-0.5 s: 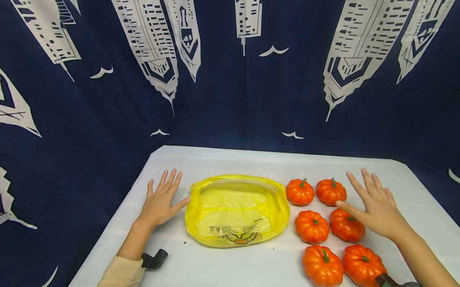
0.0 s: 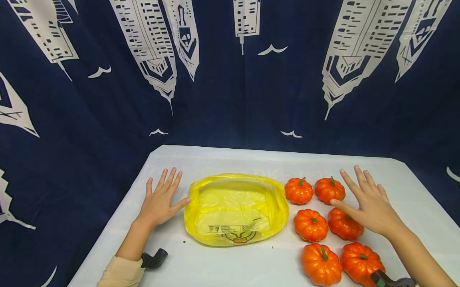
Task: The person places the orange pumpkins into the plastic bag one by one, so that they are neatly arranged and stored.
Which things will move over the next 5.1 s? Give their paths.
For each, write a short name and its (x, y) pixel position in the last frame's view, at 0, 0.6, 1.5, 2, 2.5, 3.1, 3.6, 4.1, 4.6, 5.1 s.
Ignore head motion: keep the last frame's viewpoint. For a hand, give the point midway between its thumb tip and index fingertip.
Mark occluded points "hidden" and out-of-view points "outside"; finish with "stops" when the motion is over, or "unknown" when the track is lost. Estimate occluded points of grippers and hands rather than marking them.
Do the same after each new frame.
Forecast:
small orange pumpkin: (330, 191) (330, 191) (328, 191) (328, 190) (324, 182) (296, 174) (271, 177) (246, 182) (224, 191) (215, 194)
left hand: (190, 186) (194, 191) (196, 204) stops

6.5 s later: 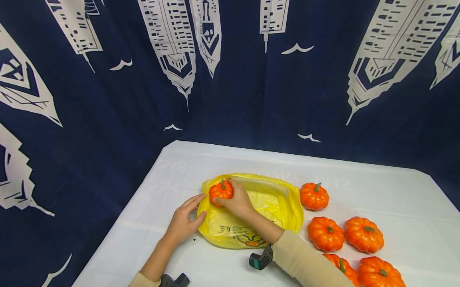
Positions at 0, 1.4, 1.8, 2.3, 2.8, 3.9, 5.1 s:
right hand: (227, 187) (273, 196) (305, 201) (350, 212) (380, 223) (372, 226) (373, 218)

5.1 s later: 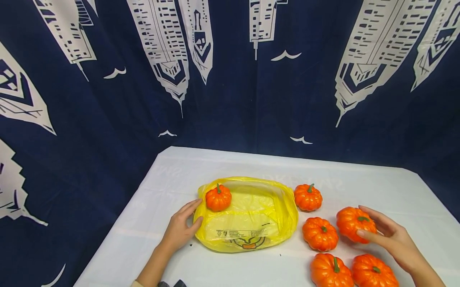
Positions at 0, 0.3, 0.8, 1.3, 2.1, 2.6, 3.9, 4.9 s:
small orange pumpkin: (356, 225) (351, 221) (335, 212) (315, 204) (279, 199) (263, 198) (243, 196) (244, 195)
right hand: (363, 216) (358, 212) (342, 203) (321, 196) (286, 193) (269, 191) (248, 189) (249, 188)

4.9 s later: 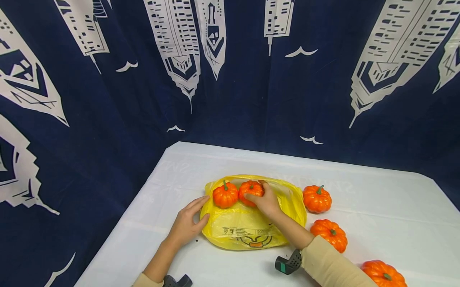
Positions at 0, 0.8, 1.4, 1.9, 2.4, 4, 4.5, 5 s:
right hand: (257, 187) (268, 192) (294, 200) (323, 212) (361, 231) unknown

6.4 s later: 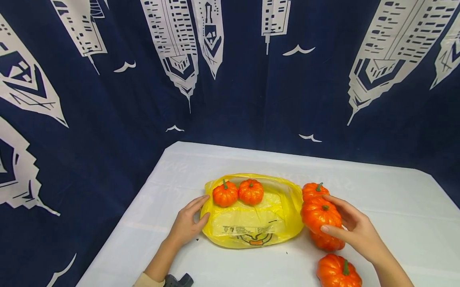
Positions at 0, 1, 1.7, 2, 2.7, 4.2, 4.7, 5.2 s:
small orange pumpkin: (321, 215) (287, 198) (276, 202) (274, 200) (274, 196) stops
right hand: (327, 210) (291, 193) (277, 198) (275, 198) (278, 193) (294, 191) (313, 187) (326, 182)

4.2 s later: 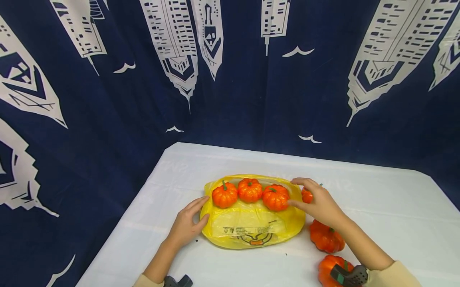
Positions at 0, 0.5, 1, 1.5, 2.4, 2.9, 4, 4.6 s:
small orange pumpkin: (308, 195) (308, 195) (308, 195) (308, 195) (316, 197) (314, 192) (265, 197) (240, 206)
right hand: (294, 192) (312, 187) (326, 183) (323, 190) (322, 192) (321, 185) (274, 188) (250, 200)

